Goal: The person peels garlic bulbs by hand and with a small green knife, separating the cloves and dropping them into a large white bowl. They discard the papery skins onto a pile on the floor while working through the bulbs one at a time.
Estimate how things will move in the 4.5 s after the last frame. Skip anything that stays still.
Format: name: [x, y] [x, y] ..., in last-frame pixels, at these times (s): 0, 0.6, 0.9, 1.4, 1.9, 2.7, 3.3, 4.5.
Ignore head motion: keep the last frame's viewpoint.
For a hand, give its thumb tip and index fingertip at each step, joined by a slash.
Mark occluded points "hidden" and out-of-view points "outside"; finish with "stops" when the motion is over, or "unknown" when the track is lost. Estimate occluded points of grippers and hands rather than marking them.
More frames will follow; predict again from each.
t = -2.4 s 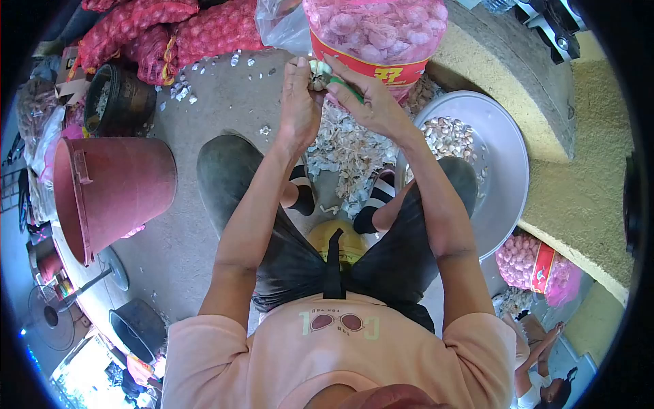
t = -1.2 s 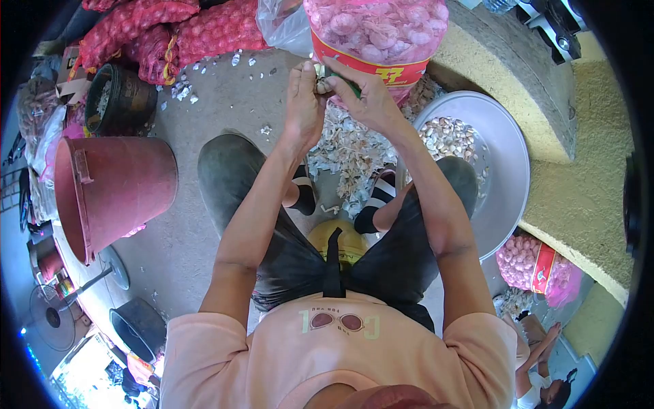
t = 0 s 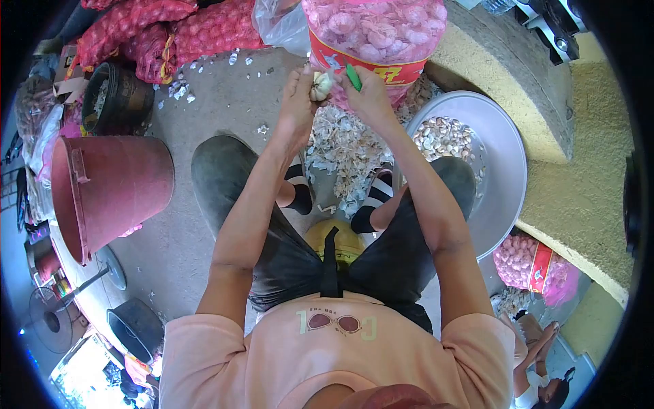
garlic bulb: [321, 85] [309, 83] [309, 82] [314, 84] [300, 83] [311, 78] stops
small green knife: [354, 78] [325, 90] [334, 101] [346, 110] [350, 121] [354, 122] hidden [341, 90]
left hand: [309, 68]/[323, 74] [297, 66]/[310, 69] [294, 66]/[309, 68] [299, 68]/[314, 70] [284, 71]/[296, 70] [298, 68]/[302, 64] stops
right hand: [337, 77]/[342, 80] [323, 82]/[320, 65] [322, 84]/[310, 70] [333, 79]/[325, 87] [327, 85]/[320, 86] [322, 88]/[311, 73] [325, 82]/[316, 72] [320, 87]/[312, 64]

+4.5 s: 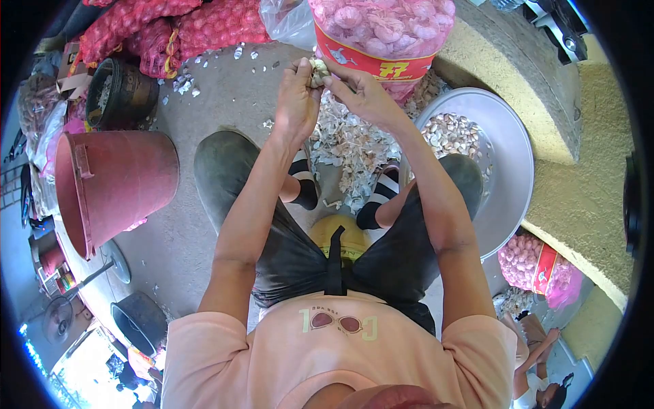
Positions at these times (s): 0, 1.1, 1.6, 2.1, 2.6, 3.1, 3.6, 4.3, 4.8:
small green knife: [347, 85] [353, 71] [354, 80] [344, 84] [343, 82] [346, 83] stops
left hand: [300, 60]/[311, 61] [316, 65]/[321, 66] [298, 63]/[310, 61] [298, 60]/[310, 60] [303, 62]/[311, 66] [301, 59]/[312, 64] [302, 63]/[316, 68] [296, 60]/[315, 60] [296, 62]/[319, 63]
right hand: [325, 81]/[318, 58] [337, 74]/[349, 75] [338, 90]/[344, 83] [326, 85]/[322, 61] [326, 83]/[322, 64] [327, 85]/[322, 62] [328, 75]/[325, 61] [326, 84]/[319, 54] [328, 79]/[321, 59]

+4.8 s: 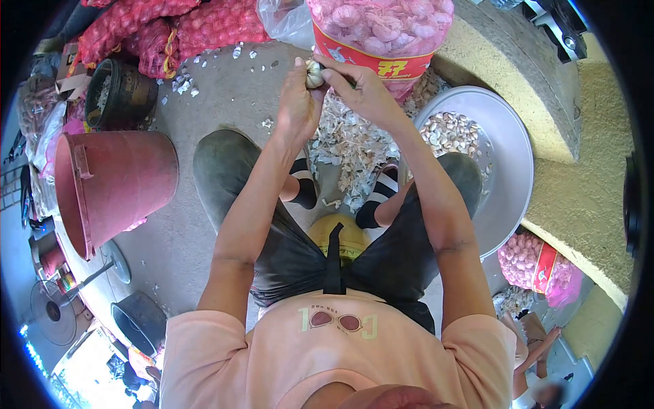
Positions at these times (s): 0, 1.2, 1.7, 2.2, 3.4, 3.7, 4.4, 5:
small green knife: [346, 79] [354, 73] [353, 70] [349, 74] [336, 83] [336, 84] [333, 80] [346, 67]
left hand: [294, 61]/[317, 62] [298, 62]/[314, 64] [284, 62]/[307, 60] [285, 67]/[306, 68] [293, 58]/[306, 57] stops
right hand: [325, 78]/[318, 58] [337, 78]/[344, 79] [326, 75]/[327, 69] [326, 76]/[330, 79] [320, 86]/[314, 64] [321, 87]/[319, 58] [321, 80]/[316, 54] [334, 67]/[337, 65]

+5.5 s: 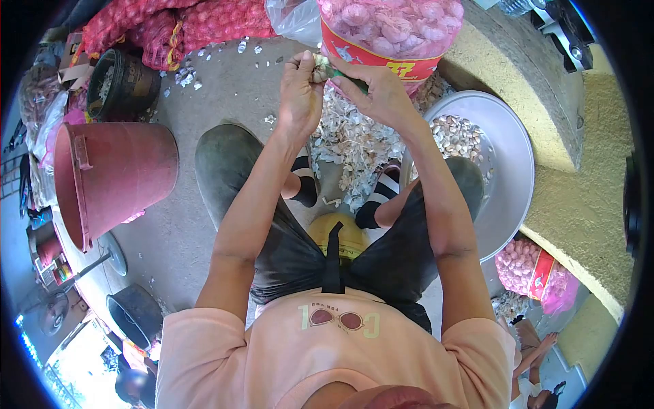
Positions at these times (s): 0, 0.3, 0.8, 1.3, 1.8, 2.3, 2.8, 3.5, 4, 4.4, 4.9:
garlic bulb: [320, 69] [323, 70] [318, 69] [316, 70] [326, 69] [333, 78] [334, 78] [329, 73] [327, 71] [317, 71] [333, 69]
small green knife: [352, 80] [351, 80] [346, 78] [342, 80] [362, 67] [360, 72] [360, 70] [360, 71] [358, 72] [353, 83] [355, 71]
left hand: [306, 53]/[309, 54] [312, 55]/[312, 55] [301, 56]/[311, 56] [303, 57]/[313, 59] [309, 56]/[318, 57] [324, 58]/[334, 65] [323, 60]/[333, 65] [319, 58]/[323, 58] [314, 57]/[320, 57] [295, 55]/[312, 55] [319, 57]/[338, 60]
right hand: [337, 83]/[334, 62] [340, 87]/[334, 64] [330, 80]/[327, 58] [330, 78]/[329, 57] [337, 69]/[343, 61] [341, 77]/[354, 70] [338, 72]/[342, 75] [341, 71]/[349, 69] [344, 77]/[352, 77] [333, 72]/[331, 61] [326, 82]/[336, 62]

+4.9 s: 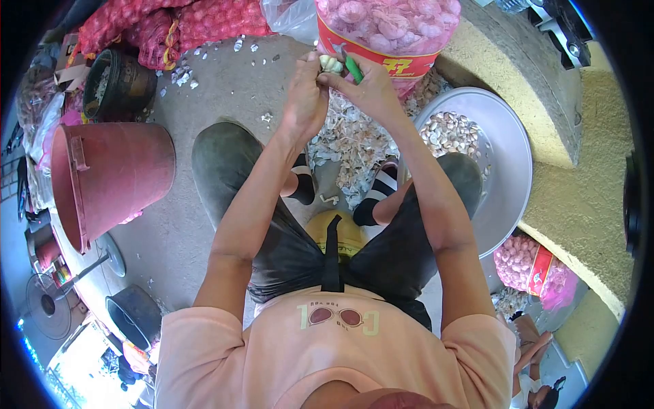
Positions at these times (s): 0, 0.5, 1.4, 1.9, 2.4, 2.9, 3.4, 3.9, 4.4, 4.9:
garlic bulb: [330, 65] [369, 63] [526, 149] [519, 154] [526, 156] [524, 158] [517, 165] [524, 157] stops
small green knife: [353, 67] [389, 70] [539, 170] [534, 168] [536, 169] stops
left hand: [316, 54]/[335, 56] [358, 58]/[363, 69] [528, 155]/[522, 150] [520, 157]/[510, 151] [531, 162]/[516, 160] [527, 161]/[514, 165] [515, 172]/[512, 175] [523, 147]/[520, 145] [518, 146]/[513, 146] [528, 138]/[515, 156]
right hand: [323, 78]/[333, 59] [365, 68]/[372, 64] [541, 156]/[528, 154] [537, 155]/[525, 153] [537, 157]/[528, 158] [537, 157]/[527, 156] [536, 161]/[524, 160] [523, 158]/[521, 155] [522, 161]/[518, 158] [517, 157]/[517, 151]

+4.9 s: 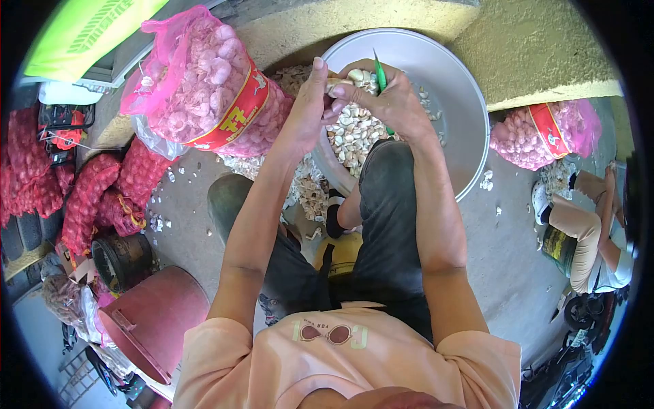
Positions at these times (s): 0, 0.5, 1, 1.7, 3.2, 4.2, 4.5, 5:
garlic bulb: [354, 80] [362, 77] [389, 69] [366, 80] [381, 90] [381, 98] stops
small green knife: [381, 79] [387, 78] [411, 71] [383, 79] [401, 91] [399, 96] [394, 95] [400, 92]
left hand: [330, 63]/[345, 89] [333, 67]/[351, 88] [342, 70]/[359, 90] [337, 68]/[359, 95] [349, 74]/[364, 111] [358, 92]/[370, 110] [357, 91]/[370, 109] [354, 94]/[367, 104]
right hand: [338, 92]/[346, 81] [343, 81]/[355, 78] [378, 63]/[388, 74] [351, 82]/[356, 79] [365, 95]/[365, 90] [368, 105]/[372, 96] [369, 106]/[373, 99] [375, 101]/[377, 96]

